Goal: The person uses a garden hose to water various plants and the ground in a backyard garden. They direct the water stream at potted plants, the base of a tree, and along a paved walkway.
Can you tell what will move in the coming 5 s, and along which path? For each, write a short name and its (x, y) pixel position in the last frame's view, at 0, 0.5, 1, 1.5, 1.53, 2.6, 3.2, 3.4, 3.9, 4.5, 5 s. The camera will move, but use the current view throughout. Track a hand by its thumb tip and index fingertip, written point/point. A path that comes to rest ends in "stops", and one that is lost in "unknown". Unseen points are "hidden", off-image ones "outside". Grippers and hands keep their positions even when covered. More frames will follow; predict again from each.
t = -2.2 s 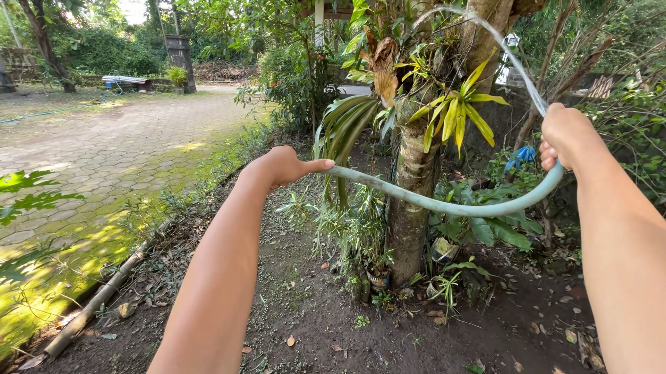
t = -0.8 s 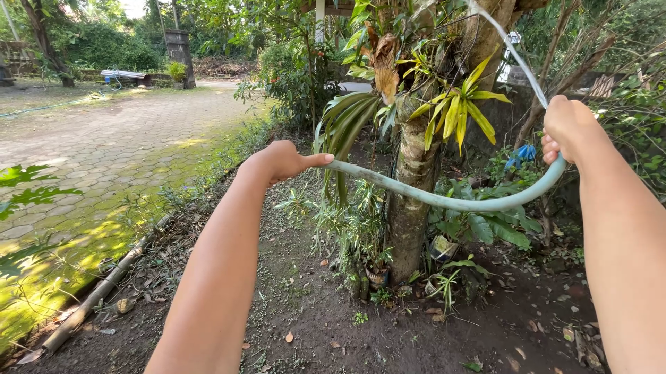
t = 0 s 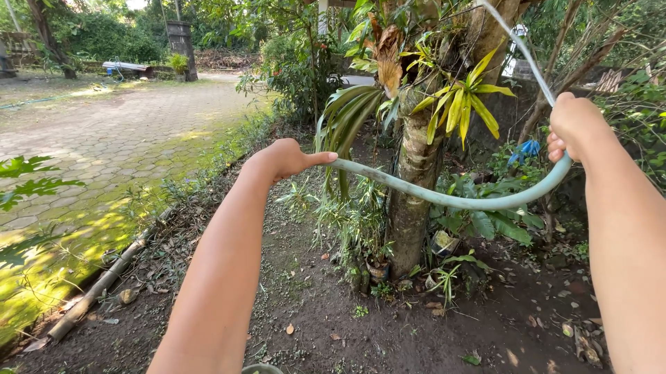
light blue-green garden hose: (463, 204) (467, 220) (471, 232) (467, 230) (467, 231) (452, 277) outside outside outside stops
left hand: (340, 154)/(293, 165) (344, 167)/(299, 162) (351, 175)/(306, 183) (347, 177)/(305, 170) (348, 176)/(304, 169) (329, 225)/(301, 237) outside outside outside outside outside
right hand: (569, 105)/(557, 122) (573, 122)/(558, 149) (568, 154)/(554, 171) (566, 147)/(553, 164) (567, 144)/(554, 161) (548, 194)/(538, 204) (507, 371)/outside outside outside stops

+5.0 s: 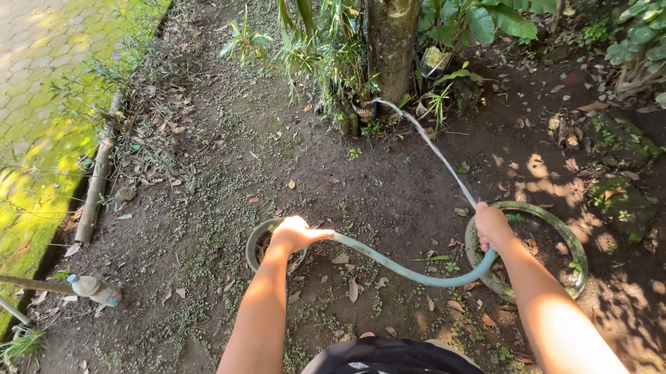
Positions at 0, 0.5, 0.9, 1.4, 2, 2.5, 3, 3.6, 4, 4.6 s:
light blue-green garden hose: (418, 278) (420, 278) (420, 274) (422, 274) (429, 286) (440, 288) (449, 287) (452, 279) (449, 259) (450, 257)
left hand: (334, 236)/(307, 243) (333, 231)/(305, 242) (334, 231)/(306, 241) (338, 231)/(311, 240) (346, 240)/(320, 244) (356, 233)/(328, 238) (364, 231)/(334, 232) (369, 226)/(335, 227) (366, 212)/(333, 217) (365, 211)/(332, 217)
right hand: (485, 205)/(475, 226) (486, 204)/(477, 226) (485, 203)/(478, 223) (489, 204)/(481, 224) (499, 216)/(492, 238) (524, 229)/(520, 249) (538, 225)/(522, 245) (545, 218)/(532, 234) (534, 212)/(538, 214) (551, 198)/(538, 211)

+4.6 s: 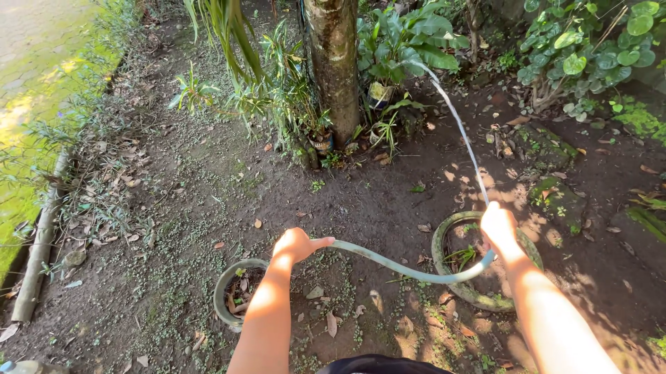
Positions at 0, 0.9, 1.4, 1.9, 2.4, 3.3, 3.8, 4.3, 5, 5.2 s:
light blue-green garden hose: (418, 275) (418, 277) (419, 277) (419, 276) (418, 276) (419, 276) (428, 283) (480, 294) (562, 300) (568, 296)
left hand: (333, 242)/(302, 253) (334, 243)/(302, 251) (333, 239)/(304, 249) (332, 242)/(303, 250) (335, 241)/(302, 245) (335, 242)/(305, 256) (336, 249)/(324, 253) (400, 238)/(367, 244) (477, 248)/(439, 253) (494, 253)/(448, 250)
right hand: (496, 208)/(489, 221) (488, 215)/(491, 221) (497, 206)/(487, 224) (484, 215)/(489, 217) (489, 211)/(487, 223) (491, 215)/(493, 220) (516, 222)/(511, 231) (595, 252)/(571, 272) outside/(659, 277) outside/(659, 272)

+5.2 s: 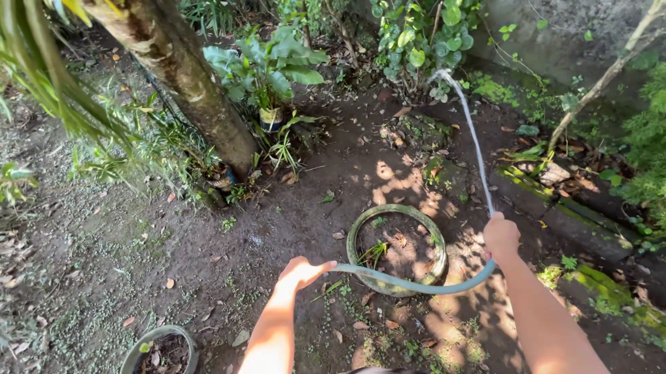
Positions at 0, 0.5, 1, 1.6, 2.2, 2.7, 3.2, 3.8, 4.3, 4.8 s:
light blue-green garden hose: (416, 287) (417, 286) (430, 271) (449, 259) (453, 249) (453, 252) (455, 246) (455, 253) stops
left hand: (339, 267)/(310, 274) (340, 261)/(311, 271) (355, 248)/(324, 258) (369, 249)/(342, 263) (373, 247)/(347, 262) (369, 249)/(341, 261) (373, 247)/(347, 261) (372, 249)/(344, 261) (374, 251)/(351, 267) (372, 252)/(348, 265)
right hand: (499, 220)/(488, 238) (499, 220)/(488, 240) (514, 210)/(500, 230) (518, 188)/(505, 206) (526, 180)/(517, 195) (526, 181)/(511, 196) (530, 179)/(523, 187) (525, 182)/(515, 194) (518, 179)/(507, 194) (517, 179)/(508, 193)

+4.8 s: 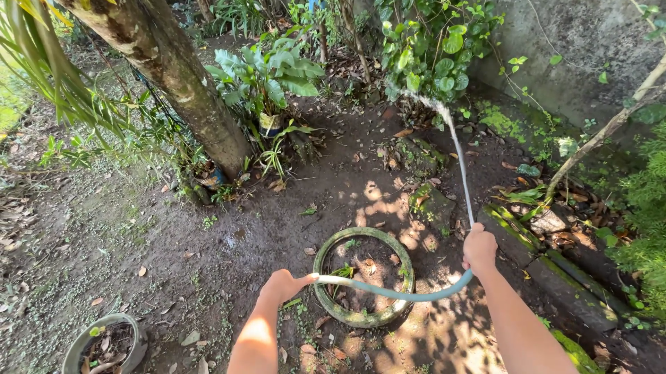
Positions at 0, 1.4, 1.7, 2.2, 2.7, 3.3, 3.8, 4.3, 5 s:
light blue-green garden hose: (398, 295) (359, 291) (382, 296) (396, 299) (400, 305) (401, 311) (403, 313) stops
left hand: (318, 277)/(289, 287) (275, 282)/(271, 294) (291, 281)/(259, 307) (308, 287)/(284, 299) (310, 278)/(288, 291) (313, 276)/(291, 287) (312, 279)/(285, 289) (308, 281)/(284, 298) (311, 284)/(286, 302)
right hand: (481, 227)/(469, 241) (465, 213)/(459, 220) (486, 210)/(476, 228) (490, 228)/(477, 245) (488, 244)/(474, 259) (491, 251)/(477, 267) stops

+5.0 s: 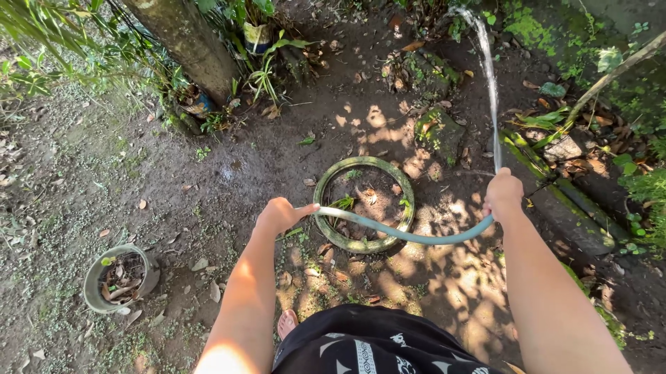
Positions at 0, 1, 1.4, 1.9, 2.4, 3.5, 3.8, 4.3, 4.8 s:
left hand: (314, 206)/(290, 224) (319, 205)/(285, 212) (306, 223)/(306, 211) (316, 202)/(289, 220) (318, 207)/(283, 214) (322, 212)/(287, 222) (321, 211)/(287, 223) (321, 211)/(288, 223) (327, 215)/(289, 224)

